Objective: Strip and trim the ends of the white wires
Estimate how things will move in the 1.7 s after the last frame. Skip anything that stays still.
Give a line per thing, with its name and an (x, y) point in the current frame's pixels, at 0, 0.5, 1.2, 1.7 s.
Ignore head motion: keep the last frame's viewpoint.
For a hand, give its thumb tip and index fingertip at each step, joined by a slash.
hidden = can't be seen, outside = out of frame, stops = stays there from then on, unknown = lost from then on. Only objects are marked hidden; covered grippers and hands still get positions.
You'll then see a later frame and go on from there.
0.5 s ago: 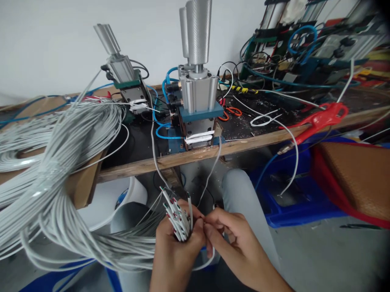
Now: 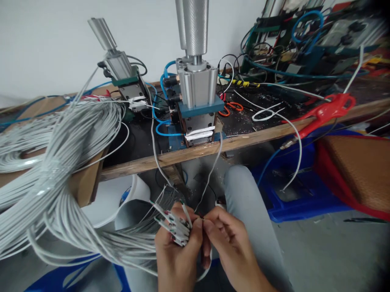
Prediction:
bundle of white wires: (177, 227) (175, 232) (173, 232) (175, 268)
left hand: (200, 214)/(198, 224) (203, 219)/(199, 229) (206, 232)/(201, 244) (213, 263)/(207, 280)
right hand: (203, 218)/(203, 237) (207, 222)/(203, 240) (203, 240)/(208, 257) (223, 283)/(212, 285)

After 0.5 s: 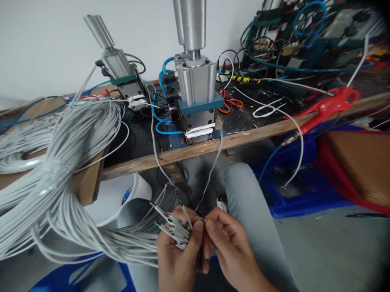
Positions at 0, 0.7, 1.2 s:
bundle of white wires: (177, 230) (175, 230) (177, 265)
left hand: (204, 217)/(201, 226) (207, 229)/(203, 241) (215, 259)/(209, 276)
right hand: (208, 220)/(205, 237) (205, 237)/(210, 254) (225, 279)/(214, 281)

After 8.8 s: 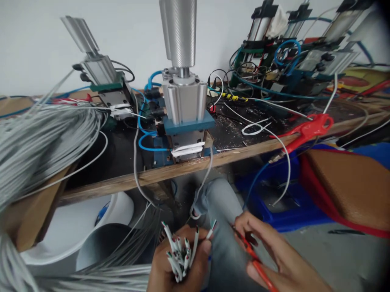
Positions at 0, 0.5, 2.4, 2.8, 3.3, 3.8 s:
orange-handled scissors: (251, 253) (248, 260) (225, 134) (219, 119) stops
bundle of white wires: (180, 255) (193, 260) (178, 251) (170, 234) (161, 237) (162, 233)
left hand: (206, 236)/(215, 243) (211, 242)/(222, 250) (205, 233)/(208, 239) (201, 224)/(201, 231) (199, 225)/(197, 233) (199, 222)/(196, 229)
right hand: (246, 264)/(243, 245) (239, 275)/(250, 265) (230, 135)/(231, 130) (199, 228)/(191, 232) (193, 237)/(195, 255) (192, 235)/(193, 249)

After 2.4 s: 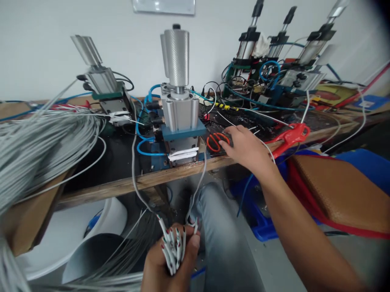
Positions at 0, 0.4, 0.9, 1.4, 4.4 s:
orange-handled scissors: (218, 140) (212, 127) stops
bundle of white wires: (174, 249) (166, 232) (158, 234) (159, 230) (118, 191)
left hand: (199, 231)/(202, 238) (195, 222)/(195, 229) (193, 221)/(191, 230) (193, 219)/(190, 227) (150, 172)/(150, 174)
right hand: (222, 142)/(223, 138) (193, 225)/(186, 229) (187, 233)/(190, 251) (187, 231)/(188, 246) (183, 168)/(175, 166)

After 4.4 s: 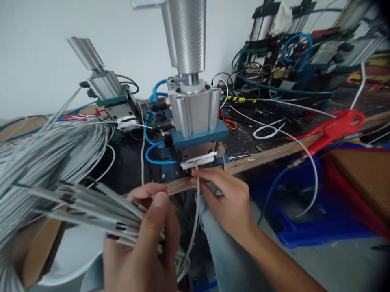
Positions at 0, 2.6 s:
bundle of white wires: (122, 219) (170, 266)
left hand: (160, 189)/(161, 191) (215, 259)/(210, 275)
right hand: (199, 179)/(190, 177) outside

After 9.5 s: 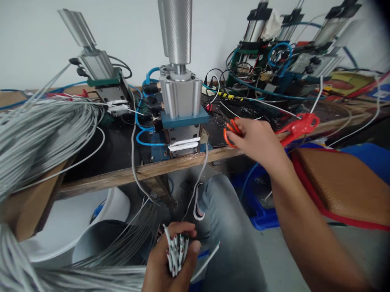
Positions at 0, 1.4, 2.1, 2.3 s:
orange-handled scissors: (232, 132) (223, 116) stops
bundle of white wires: (177, 251) (114, 240) (159, 235) (159, 235)
left hand: (196, 236)/(194, 229) (153, 219)/(160, 233) (191, 227)/(191, 231) (189, 234)/(189, 236)
right hand: (231, 136)/(238, 140) (205, 220)/(198, 223) (190, 230)/(188, 250) (189, 239)/(189, 255)

